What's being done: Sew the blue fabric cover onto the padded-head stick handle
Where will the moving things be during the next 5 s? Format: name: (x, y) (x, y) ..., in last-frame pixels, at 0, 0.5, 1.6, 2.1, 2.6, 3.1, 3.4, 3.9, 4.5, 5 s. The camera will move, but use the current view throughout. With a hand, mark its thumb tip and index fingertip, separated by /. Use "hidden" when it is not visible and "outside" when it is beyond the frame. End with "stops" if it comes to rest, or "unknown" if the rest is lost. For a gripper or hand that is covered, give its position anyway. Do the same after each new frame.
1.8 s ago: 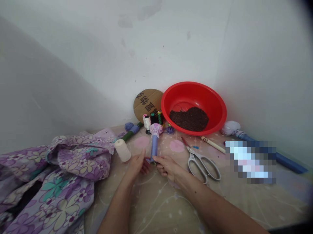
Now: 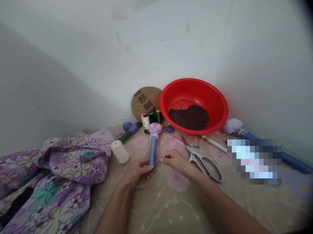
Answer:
sewing needle with white thread: (160, 158) (165, 148) (155, 162) (154, 164) (154, 164) (155, 165) (154, 165) (154, 164) (155, 165) (162, 155)
left hand: (154, 167)/(155, 166) (152, 166)/(154, 165) (149, 164)/(153, 163) (149, 164)/(152, 163) (149, 164)/(152, 163) (149, 164)/(153, 163) (148, 164)/(152, 163) (148, 164)/(151, 163) (151, 166)/(155, 164) (154, 167)/(157, 166)
right hand: (161, 160)/(165, 164) (166, 151)/(164, 150) (158, 164)/(153, 163) (161, 167)/(153, 164) (161, 168)/(152, 164) (161, 168)/(152, 164) (160, 167)/(152, 164) (158, 166)/(151, 163) (158, 166)/(155, 164) (162, 162)/(157, 160)

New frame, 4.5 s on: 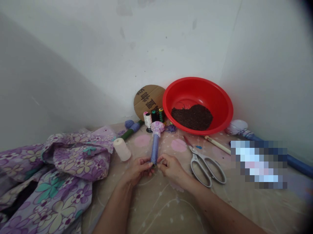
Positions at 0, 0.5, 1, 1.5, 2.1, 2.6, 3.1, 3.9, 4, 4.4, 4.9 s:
sewing needle with white thread: (156, 164) (165, 155) (174, 144) (186, 131) (162, 156) (163, 157) (164, 157) hidden hidden hidden (157, 165)
left hand: (153, 164)/(157, 163) (156, 166)/(159, 164) (156, 166)/(159, 164) (156, 167)/(158, 164) (153, 164)/(156, 162) (154, 164)/(155, 157) (154, 164)/(155, 155) (155, 164)/(154, 154) (155, 164)/(154, 154) (155, 164)/(155, 158) (153, 163)/(155, 157)
right hand: (160, 165)/(157, 163) (164, 162)/(159, 159) (154, 158)/(153, 161) (189, 130)/(186, 127) (166, 162)/(160, 158) (164, 160)/(164, 161) (168, 166)/(166, 165) (181, 161)/(178, 163) (180, 156)/(179, 162) (173, 148)/(170, 144) (157, 171)/(154, 171)

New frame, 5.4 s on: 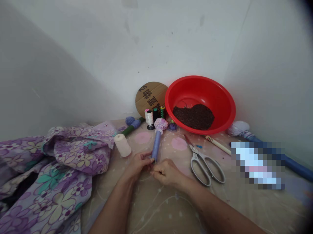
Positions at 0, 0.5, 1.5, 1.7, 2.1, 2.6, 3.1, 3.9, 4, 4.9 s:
sewing needle with white thread: hidden hidden (166, 150) (160, 156) (157, 158) stops
right hand: (154, 173)/(161, 180) (151, 187)/(156, 192) (170, 150)/(167, 151) (163, 157)/(159, 157) (161, 159)/(157, 159) (160, 159)/(158, 162) (160, 160)/(158, 163) stops

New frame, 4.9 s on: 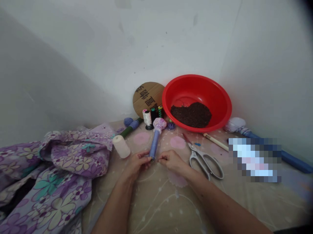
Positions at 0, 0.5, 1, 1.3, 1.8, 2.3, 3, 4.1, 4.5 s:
sewing needle with white thread: (157, 159) (161, 151) (156, 158) (155, 158) (155, 158) (155, 159) (155, 159) (155, 157) (162, 154)
right hand: (161, 160)/(159, 164) (163, 155)/(159, 149) (158, 160)/(156, 163) (159, 161)/(153, 159) (160, 162)/(153, 158) (160, 162)/(153, 160) (159, 162)/(155, 160) (164, 163)/(157, 155) (164, 157)/(161, 156)

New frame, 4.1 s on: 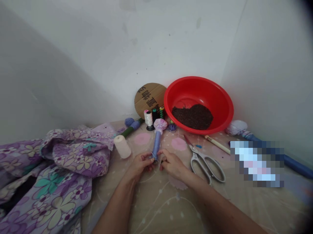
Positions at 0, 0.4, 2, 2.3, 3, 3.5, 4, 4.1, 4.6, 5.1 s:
sewing needle with white thread: (156, 158) (163, 155) hidden hidden hidden hidden hidden (152, 146) (155, 127) (165, 128)

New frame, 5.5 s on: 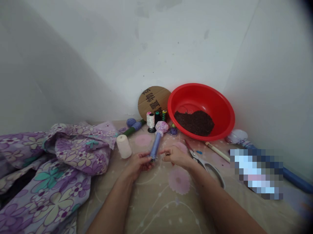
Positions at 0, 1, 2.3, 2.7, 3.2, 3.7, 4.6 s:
sewing needle with white thread: (161, 154) (173, 136) (160, 156) (160, 155) hidden hidden hidden
left hand: (152, 158)/(155, 156) (153, 159)/(154, 155) (153, 159)/(156, 156) (152, 155)/(153, 159) (159, 170)/(157, 158) (155, 155)/(153, 160) (164, 155)/(157, 161)
right hand: (163, 159)/(158, 157) (176, 134)/(179, 141) (161, 156)/(160, 156) (161, 155)/(162, 157) (162, 156)/(162, 157) (162, 158)/(162, 159) (163, 162)/(163, 162)

